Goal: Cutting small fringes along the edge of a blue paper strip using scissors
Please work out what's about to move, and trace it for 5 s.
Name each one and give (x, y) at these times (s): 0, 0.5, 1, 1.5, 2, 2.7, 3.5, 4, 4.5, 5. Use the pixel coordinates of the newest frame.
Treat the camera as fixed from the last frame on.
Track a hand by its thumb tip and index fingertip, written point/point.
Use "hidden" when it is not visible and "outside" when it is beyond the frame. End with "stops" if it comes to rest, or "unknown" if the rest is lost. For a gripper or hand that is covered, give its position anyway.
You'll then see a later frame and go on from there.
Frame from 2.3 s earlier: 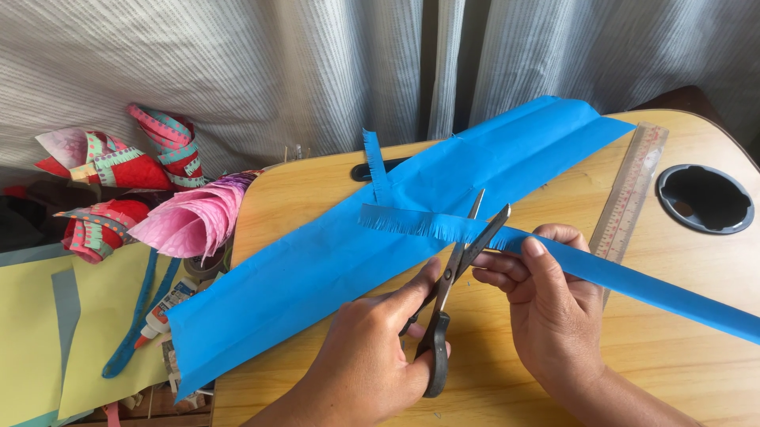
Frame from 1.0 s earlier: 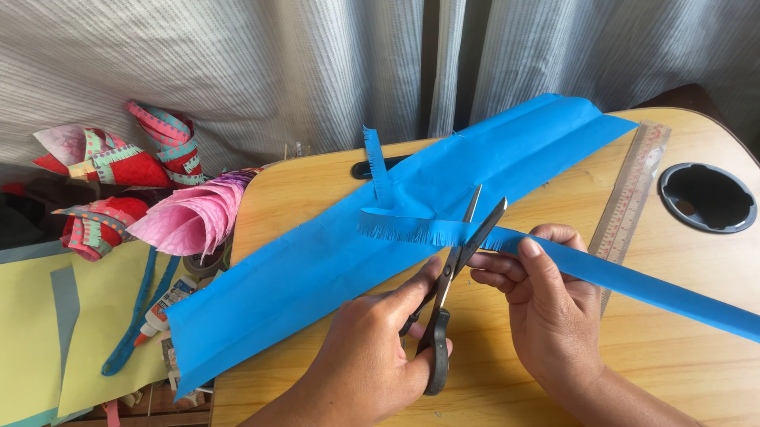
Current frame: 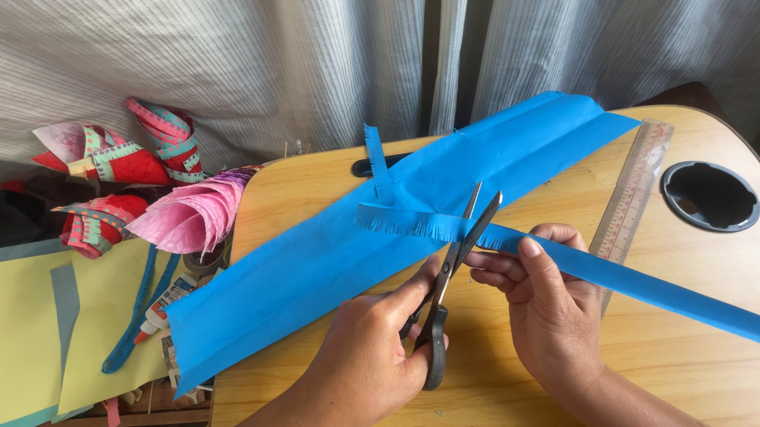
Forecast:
black-handled scissors: (446, 272) (446, 271) (446, 269) (450, 274) (463, 285) stops
narrow fringed blue paper strip: (505, 240) (506, 240) (505, 238) (511, 231) (503, 232) (497, 237) (486, 240) (483, 240) (480, 238) (478, 236)
left hand: (436, 339)/(442, 256) (434, 336)/(442, 258) (433, 334)/(441, 257) (433, 343)/(445, 259) (439, 352)/(453, 269) (438, 351)/(457, 272) (437, 348)/(457, 273) (433, 347)/(450, 269) (431, 342)/(452, 272) (431, 346)/(456, 276)
right hand: (528, 240)/(534, 241) (526, 241)/(534, 241) (526, 241)/(533, 243) (536, 234)/(543, 233) (522, 243)/(526, 241) (515, 249)/(518, 243) (503, 255)/(509, 254) stops

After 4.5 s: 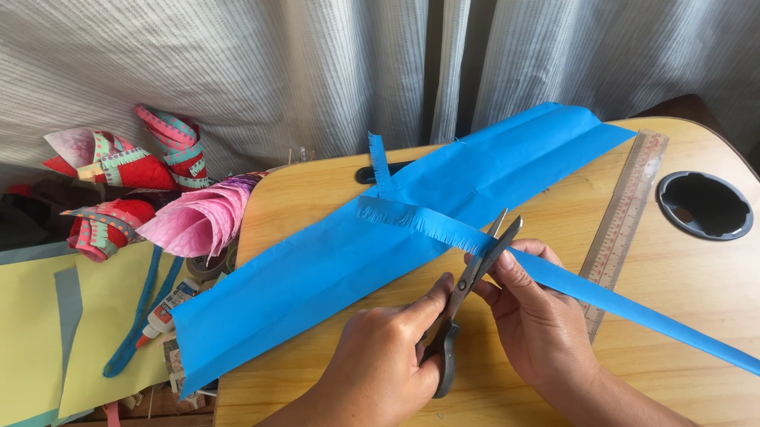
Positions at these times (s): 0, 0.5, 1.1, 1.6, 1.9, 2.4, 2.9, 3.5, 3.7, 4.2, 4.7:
narrow fringed blue paper strip: (481, 243) (479, 242) (477, 239) (477, 236) (476, 235) (475, 235) (474, 233) (474, 229) stops

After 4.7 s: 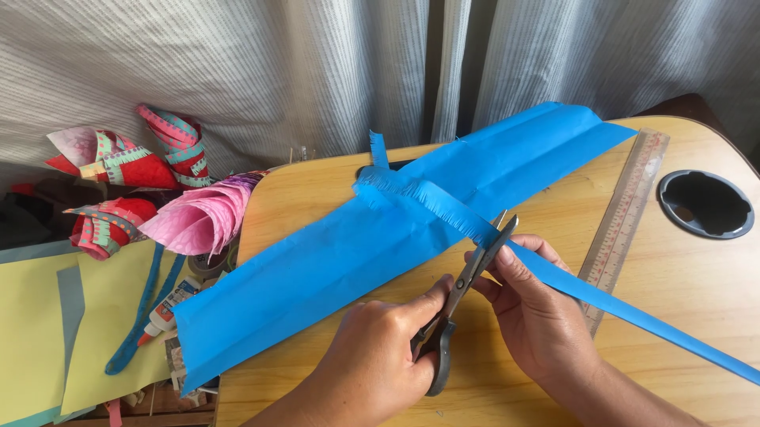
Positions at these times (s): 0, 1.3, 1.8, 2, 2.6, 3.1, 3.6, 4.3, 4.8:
narrow fringed blue paper strip: (471, 224) (469, 219) (469, 221) (470, 218) (469, 219) (467, 216) (466, 213) stops

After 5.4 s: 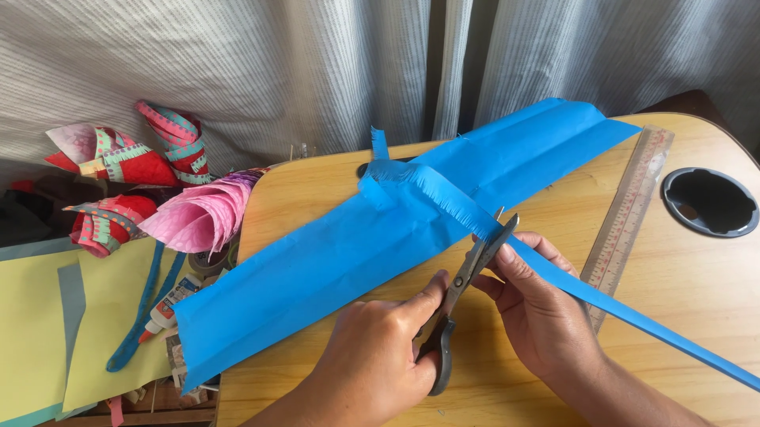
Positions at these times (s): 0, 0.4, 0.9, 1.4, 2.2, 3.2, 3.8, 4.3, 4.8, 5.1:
left hand: (426, 345)/(447, 272) (427, 351)/(450, 275) (433, 345)/(459, 281) (427, 346)/(455, 277) (435, 343)/(464, 285) (425, 343)/(446, 274) (426, 350)/(456, 281) (430, 343)/(457, 280) (427, 341)/(454, 275) (429, 346)/(460, 281)

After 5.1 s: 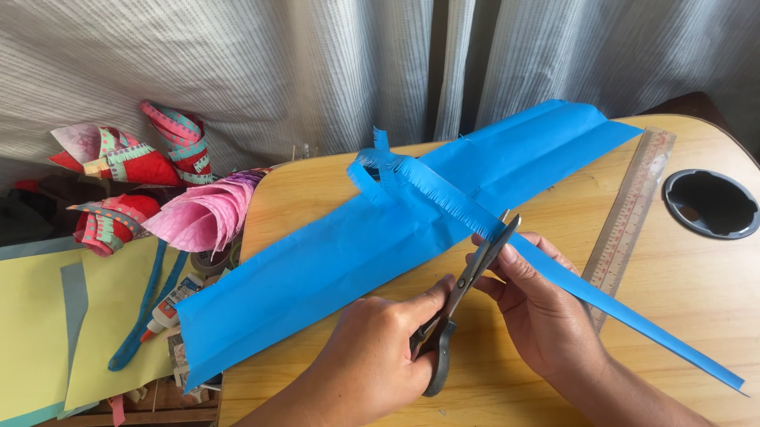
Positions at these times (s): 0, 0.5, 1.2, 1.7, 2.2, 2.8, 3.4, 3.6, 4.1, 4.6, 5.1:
narrow fringed blue paper strip: (455, 200) (453, 200) (450, 200) (454, 209) (453, 230) (456, 237) (453, 238) (451, 237) (460, 233) stops
left hand: (431, 346)/(462, 281) (429, 344)/(457, 277) (433, 343)/(462, 282) (433, 353)/(454, 268) (442, 345)/(454, 260) (442, 345)/(455, 259) (441, 344)/(455, 257) (443, 344)/(452, 258) (452, 348)/(458, 261) (449, 350)/(463, 268) (452, 347)/(463, 264)
right hand: (504, 251)/(501, 251) (504, 250)/(501, 253) (504, 250)/(501, 253) (526, 252)/(526, 249) (529, 250)/(523, 251) (526, 251)/(526, 252) (518, 256)/(514, 229) (510, 258)/(511, 246) (518, 254)/(523, 257) (520, 257)/(524, 254) (515, 260)/(520, 264)

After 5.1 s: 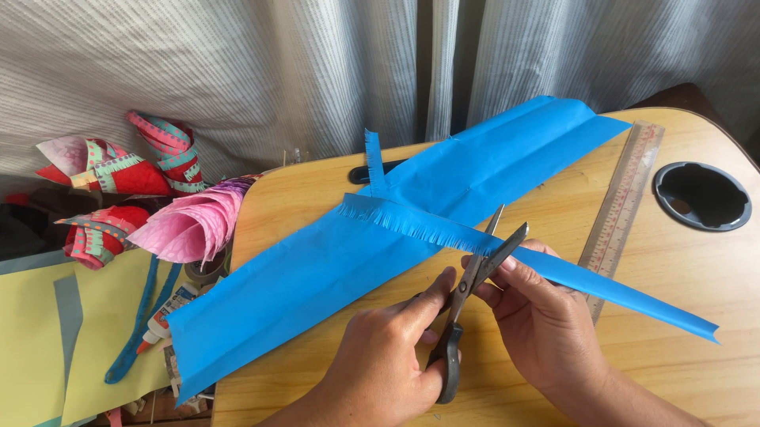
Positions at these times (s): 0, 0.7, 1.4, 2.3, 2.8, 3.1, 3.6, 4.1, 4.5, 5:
right hand: (504, 260)/(509, 265) (501, 258)/(511, 267) (503, 258)/(512, 267) (502, 257)/(511, 266) (513, 251)/(506, 249) (512, 252)/(503, 248) (501, 254)/(492, 247) (504, 255)/(495, 249) (504, 255)/(504, 260) (501, 255)/(499, 260)

